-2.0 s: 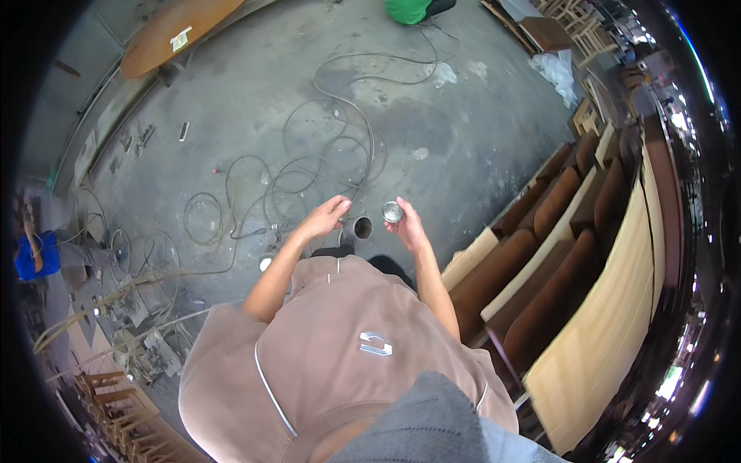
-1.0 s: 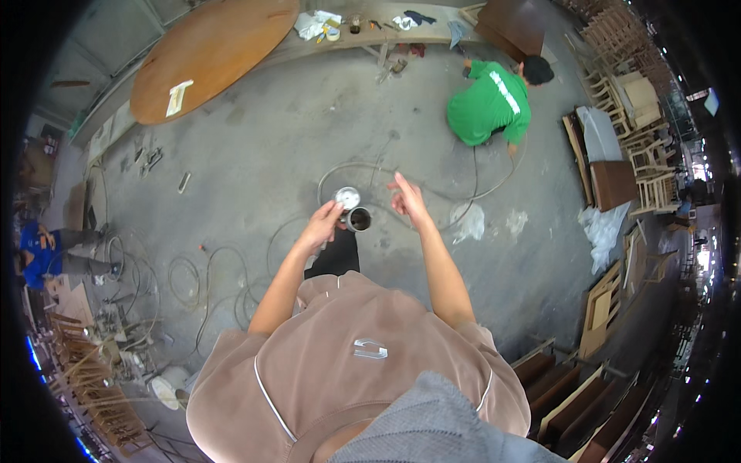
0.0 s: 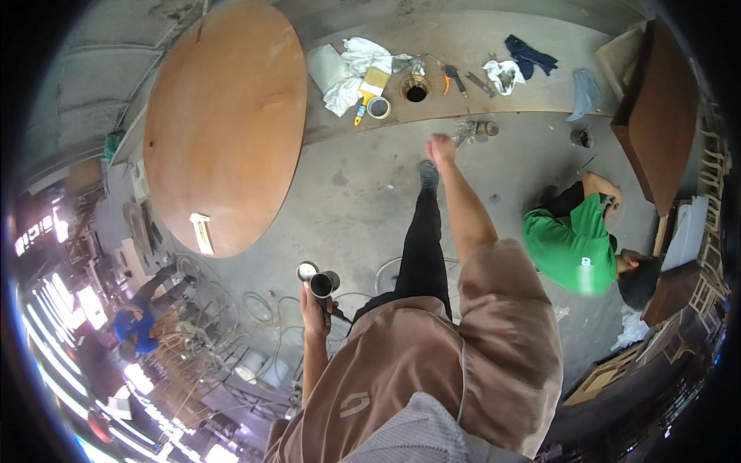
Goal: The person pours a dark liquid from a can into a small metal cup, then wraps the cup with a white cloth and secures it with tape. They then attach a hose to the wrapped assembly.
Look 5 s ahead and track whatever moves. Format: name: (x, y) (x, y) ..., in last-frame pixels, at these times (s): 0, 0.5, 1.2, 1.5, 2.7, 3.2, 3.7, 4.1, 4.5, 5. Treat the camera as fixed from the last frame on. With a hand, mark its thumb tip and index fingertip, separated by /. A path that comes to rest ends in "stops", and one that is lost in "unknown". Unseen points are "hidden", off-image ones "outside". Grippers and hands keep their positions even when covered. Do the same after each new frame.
metal spray gun with cup: (323, 287) (318, 260) (315, 153) (311, 91) (344, 62) (345, 50) (343, 25) (355, 25) stops
round metal cup lid: (307, 271) (303, 244) (293, 140) (286, 85) (315, 55) (316, 42) (308, 13) (321, 14) stops
clear plastic jug of dark stain: (416, 89) (412, 92) (404, 79) (372, 57) outside outside outside outside outside outside
left hand: (305, 282)/(318, 282) (300, 256)/(314, 254) (291, 152)/(307, 155) (282, 96)/(299, 96) (309, 61)/(331, 67) (308, 50)/(330, 55) (301, 22)/(325, 29) (311, 21)/(338, 28) stops
right hand: (432, 134)/(430, 139) (419, 103)/(419, 106) (432, 84)/(429, 90) (415, 61)/(413, 68) outside/(405, 2) (426, 0)/(420, 2) outside outside outside outside

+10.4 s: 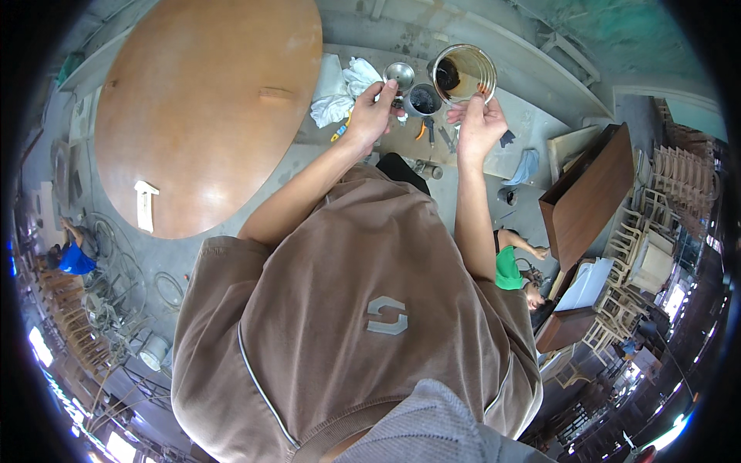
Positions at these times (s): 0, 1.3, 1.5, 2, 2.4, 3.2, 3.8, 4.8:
metal spray gun with cup: (421, 102) (420, 104) (424, 109) (407, 145) (384, 155) (372, 153) (363, 146) (365, 149)
round metal cup lid: (398, 78) (397, 82) (401, 84) (392, 112) (367, 121) (370, 131) (370, 142) (371, 144)
clear plastic jug of dark stain: (463, 75) (436, 90) stops
left hand: (394, 82)/(400, 93) (396, 88)/(403, 102) (399, 90)/(406, 104) (383, 119)/(391, 136) (357, 133)/(369, 148) (344, 135)/(357, 142) (341, 132)/(354, 136) (346, 133)/(360, 136)
right hand: (477, 94)/(469, 89) (438, 108)/(438, 116) (435, 96)/(430, 99) (413, 110)/(379, 98) (386, 115)/(367, 108) (387, 145)/(363, 103) (381, 160)/(359, 124) (376, 169)/(364, 122)

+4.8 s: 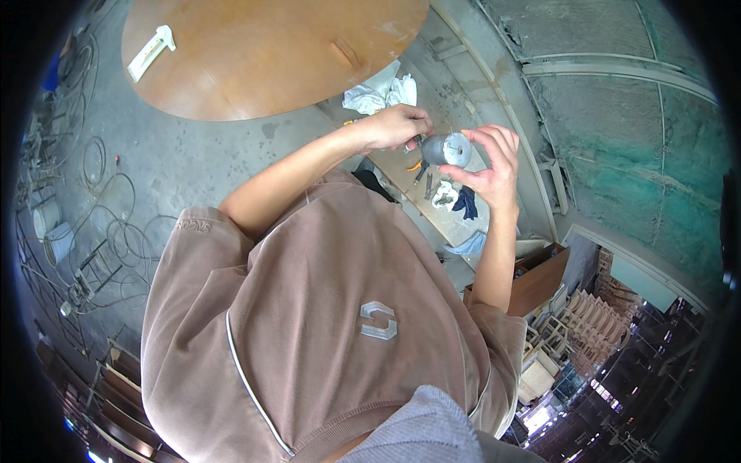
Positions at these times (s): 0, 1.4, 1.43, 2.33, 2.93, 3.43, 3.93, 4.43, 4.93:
metal spray gun with cup: (432, 149) (466, 180) (469, 182) (443, 136) (474, 160) (506, 165) (522, 178) (517, 207) (492, 195)
round metal cup lid: (457, 149) (513, 181) (516, 181) (475, 133) (470, 156) (514, 161) (530, 178) (518, 203) (503, 194)
white cloth strip: (445, 196) (445, 196) (445, 196) (445, 196) (445, 196) (445, 196) (450, 184) (516, 202) (516, 194)
left hand: (432, 128)/(432, 137) (464, 163)/(464, 160) (469, 164)/(468, 162) (437, 134)/(443, 121) (460, 178)/(494, 143) (498, 179)/(515, 148) (516, 196)/(526, 168) (509, 216)/(527, 202) (491, 204)/(518, 192)
right hand: (443, 169)/(468, 132) (525, 183)/(500, 148) (529, 182)/(504, 147) (458, 156)/(502, 124) (457, 165)/(491, 151) (438, 186)/(436, 186) (456, 196)/(451, 193) (525, 206)/(524, 196) (525, 196)/(525, 188)

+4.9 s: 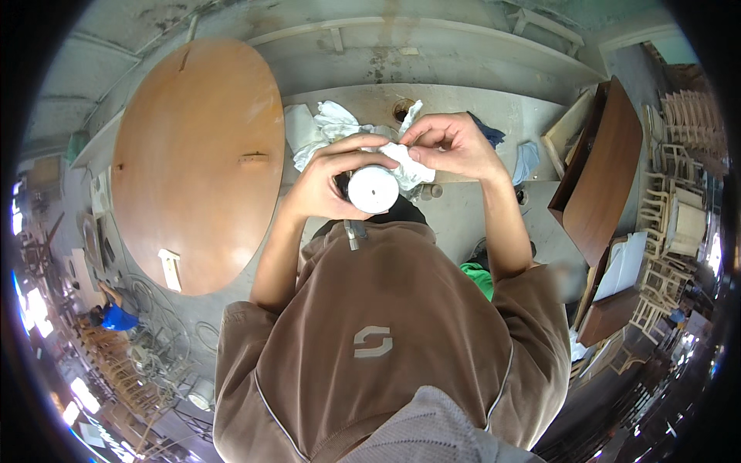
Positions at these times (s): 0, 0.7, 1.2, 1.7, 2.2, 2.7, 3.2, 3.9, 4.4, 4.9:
metal spray gun with cup: (357, 211) (301, 252) (301, 246) (296, 233) (294, 233) (289, 232) (287, 235) (290, 236) (293, 235) (294, 230)
round metal cup lid: (373, 190) (310, 220) (318, 218) (312, 198) (309, 196) (303, 191) (304, 198) (310, 200) (312, 194) (312, 185)
white cloth strip: (405, 160) (348, 191) (360, 194) (344, 168) (353, 164) (352, 186) (355, 166) (353, 172) (382, 171) (401, 176)
left hand: (373, 211)/(388, 169) (323, 244)/(327, 199) (324, 246)/(335, 204) (319, 226)/(325, 185) (317, 225)/(324, 186) (312, 221)/(319, 179) (312, 228)/(322, 186) (316, 233)/(328, 188) (319, 223)/(327, 180) (321, 216)/(328, 170)
right hand: (411, 154)/(404, 144) (368, 182)/(369, 178) (366, 175)/(367, 170) (351, 166)/(345, 154) (379, 140)/(374, 130) (363, 156)/(359, 149) (377, 130)/(377, 132) (363, 135)/(361, 133) (441, 149)/(448, 147) (517, 134)/(507, 137)

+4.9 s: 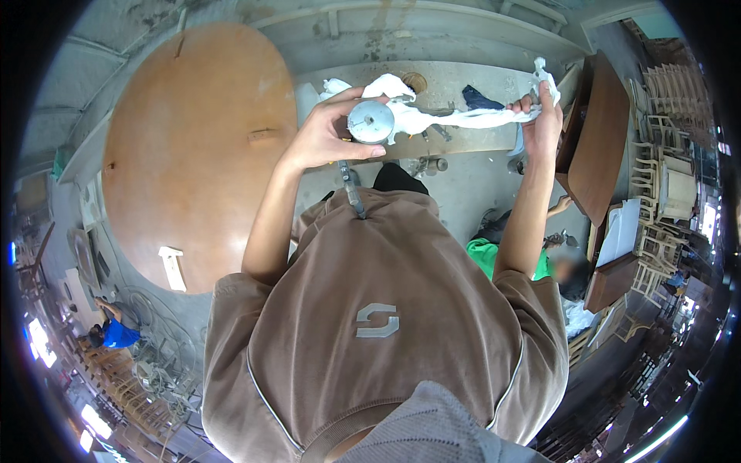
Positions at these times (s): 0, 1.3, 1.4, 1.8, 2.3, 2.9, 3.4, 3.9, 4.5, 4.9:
metal spray gun with cup: (350, 171) (356, 168) (355, 169) (353, 176) (369, 139) (365, 151) (354, 146) (364, 134) (378, 132) hidden
round metal cup lid: (370, 122) (381, 118) (380, 117) (376, 115) (370, 111) (380, 114) (358, 112) (363, 108) (382, 115) hidden
white cloth strip: (452, 117) (382, 65) (376, 63) (351, 118) (374, 144) (369, 153) (361, 154) (362, 152) stops
left hand: (381, 153)/(387, 107) (385, 152)/(369, 98) (382, 147)/(354, 93) (380, 141)/(366, 84) (376, 139)/(369, 78) (380, 146)/(370, 94) (328, 134)/(361, 98) (352, 137)/(359, 98) (369, 139)/(373, 97) (366, 151)/(367, 120)
right hand: (544, 83)/(534, 86) (391, 57)/(389, 48) (380, 61)/(377, 51) (363, 145)/(354, 115) (376, 214)/(364, 186) (352, 222)/(348, 200) (360, 221)/(351, 201) (357, 222)/(348, 206) (300, 234)/(264, 237) (254, 113)/(231, 114)

